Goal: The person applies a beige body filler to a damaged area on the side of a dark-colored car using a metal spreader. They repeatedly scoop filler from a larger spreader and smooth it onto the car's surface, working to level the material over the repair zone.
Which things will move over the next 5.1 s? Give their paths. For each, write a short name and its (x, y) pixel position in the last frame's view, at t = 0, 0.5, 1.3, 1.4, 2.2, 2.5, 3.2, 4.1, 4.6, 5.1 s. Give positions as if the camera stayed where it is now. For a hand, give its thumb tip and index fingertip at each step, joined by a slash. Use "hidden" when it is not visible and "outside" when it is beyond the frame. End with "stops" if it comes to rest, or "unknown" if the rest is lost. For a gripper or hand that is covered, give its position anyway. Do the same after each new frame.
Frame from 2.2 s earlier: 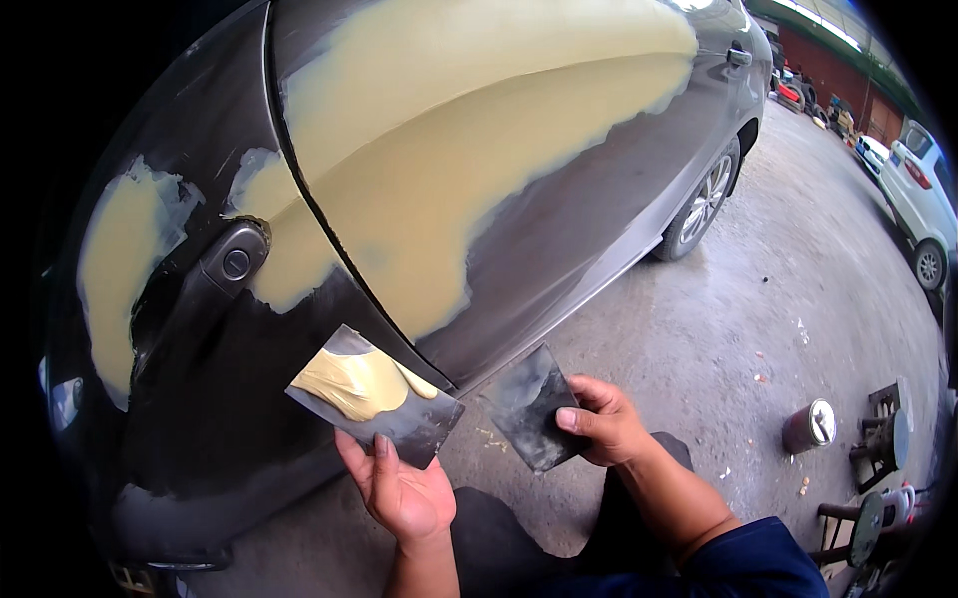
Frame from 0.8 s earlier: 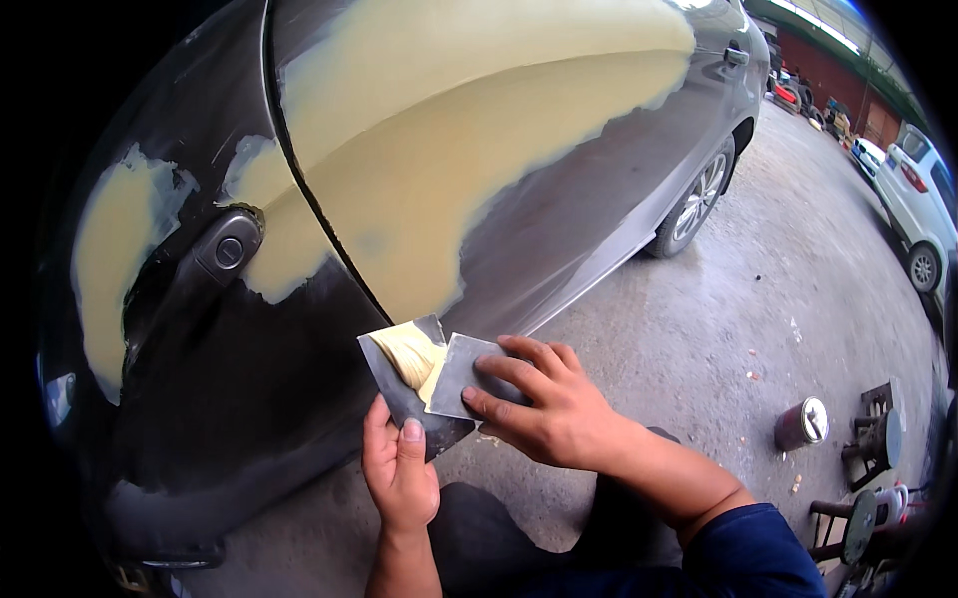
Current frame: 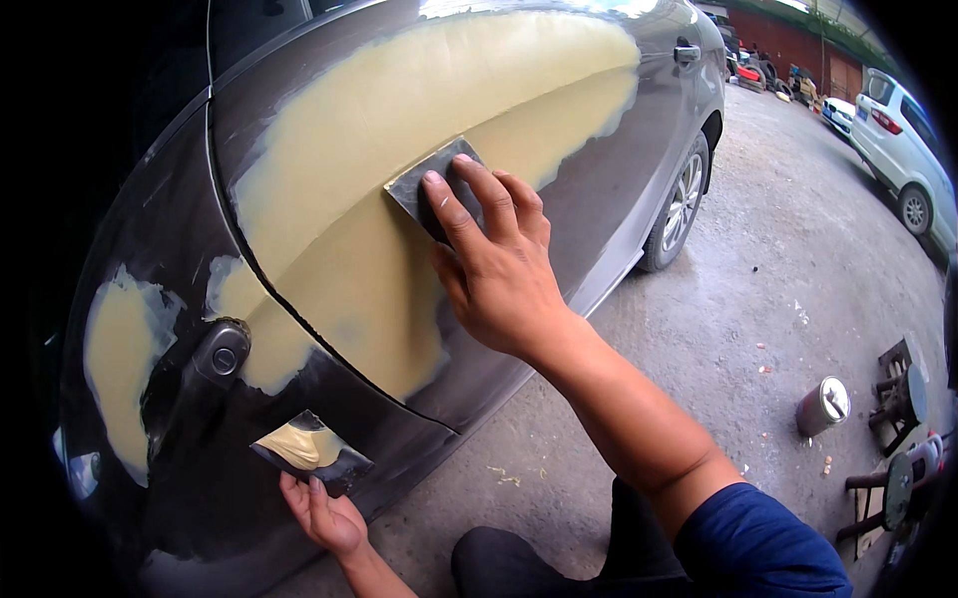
larger metal spreader loaded with beige filler: (311, 453) (311, 456) (310, 460) (311, 459) (406, 451) (390, 451) (356, 485) (367, 492) (391, 484) (394, 486)
smaller gray metal spreader: (439, 191) (433, 197) (451, 304) (453, 309) (473, 461) (482, 409) (454, 310) (448, 309) (456, 459) (461, 237)
left hand: (310, 483)/(290, 448) (312, 487)/(290, 454) (310, 491)/(287, 459) (310, 490)/(287, 459) (406, 483)/(386, 439) (390, 486)/(366, 443) (351, 520)/(328, 486) (366, 526)/(340, 488) (387, 518)/(369, 471) (394, 523)/(368, 475)
right hand: (446, 254)/(428, 184) (450, 259)/(421, 191) (462, 349)/(438, 302) (463, 353)/(439, 306) (507, 489)/(473, 449) (510, 457)/(480, 420) (460, 361)/(447, 306) (452, 359)/(439, 302) (485, 505)/(453, 463) (470, 304)/(456, 234)

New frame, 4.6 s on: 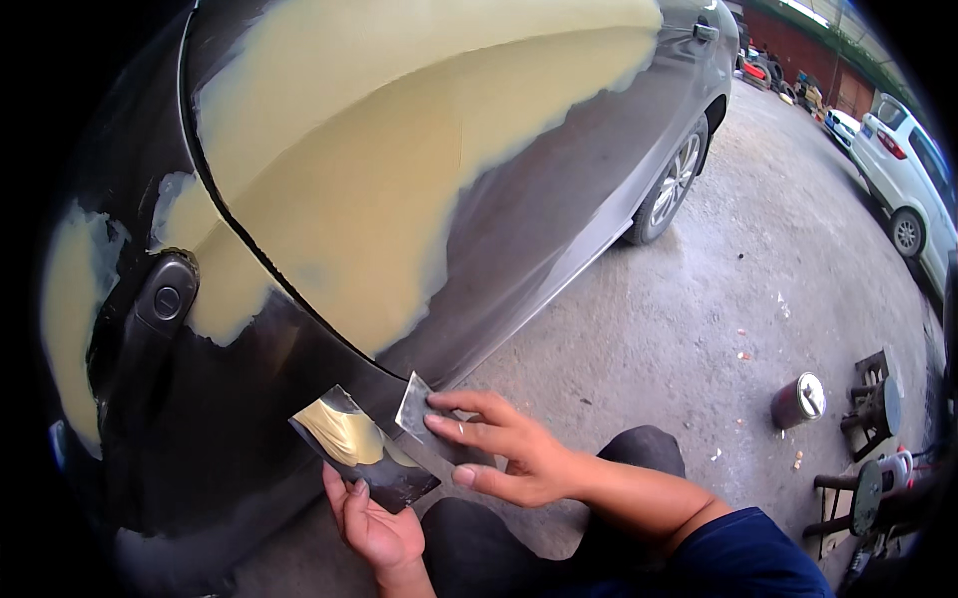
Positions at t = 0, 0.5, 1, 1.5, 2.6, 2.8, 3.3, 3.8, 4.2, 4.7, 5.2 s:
larger metal spreader loaded with beige filler: (362, 448) (365, 451) (369, 454) (373, 452) (373, 451) (377, 446) (384, 416) (399, 398) (444, 426) (425, 417) (323, 408)
smaller gray metal spreader: (437, 423) (466, 168) (425, 119) (423, 247) (460, 202) (466, 258) (481, 415) (497, 440) (540, 385) (522, 325) (512, 308)
left hand: (357, 488)/(338, 433) (365, 495)/(337, 438) (367, 494)/(342, 440) (369, 493)/(347, 439) (371, 491)/(349, 436) (374, 487)/(352, 432) (376, 462)/(351, 405) (421, 467)/(391, 408) (425, 450)/(421, 412) (413, 448)/(401, 400) (328, 451)/(302, 412)
right hand: (468, 478)/(434, 428) (467, 246)/(463, 162) (437, 197)/(422, 112) (444, 299)/(413, 243) (479, 258)/(455, 194) (480, 304)/(457, 253) (511, 460)/(478, 420) (510, 440)/(491, 407) (554, 415)/(524, 380) (541, 387)/(515, 345) (521, 358)/(514, 319)

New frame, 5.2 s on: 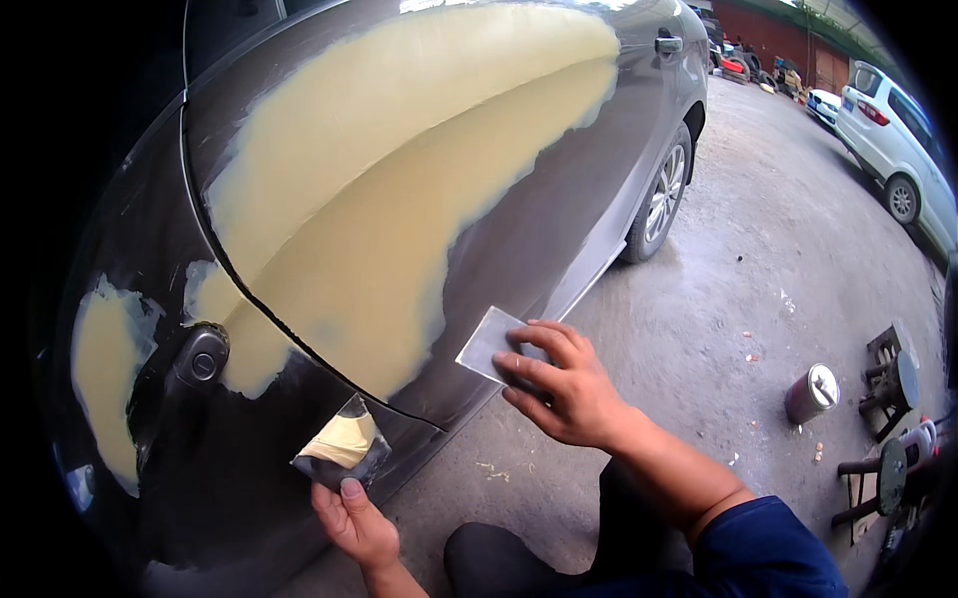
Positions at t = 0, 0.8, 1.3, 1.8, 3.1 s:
larger metal spreader loaded with beige filler: (343, 447) (297, 448) stops
smaller gray metal spreader: (500, 348) (463, 152) (465, 172) (485, 235) (501, 171)
left hand: (349, 484)/(324, 451) (292, 475)/(273, 446) (293, 477)/(272, 449) (291, 475)/(271, 446) (285, 476)/(265, 448)
right hand: (513, 392)/(502, 358) (468, 213)/(457, 144) (471, 228)/(457, 169) (488, 278)/(471, 234) (502, 219)/(492, 169)

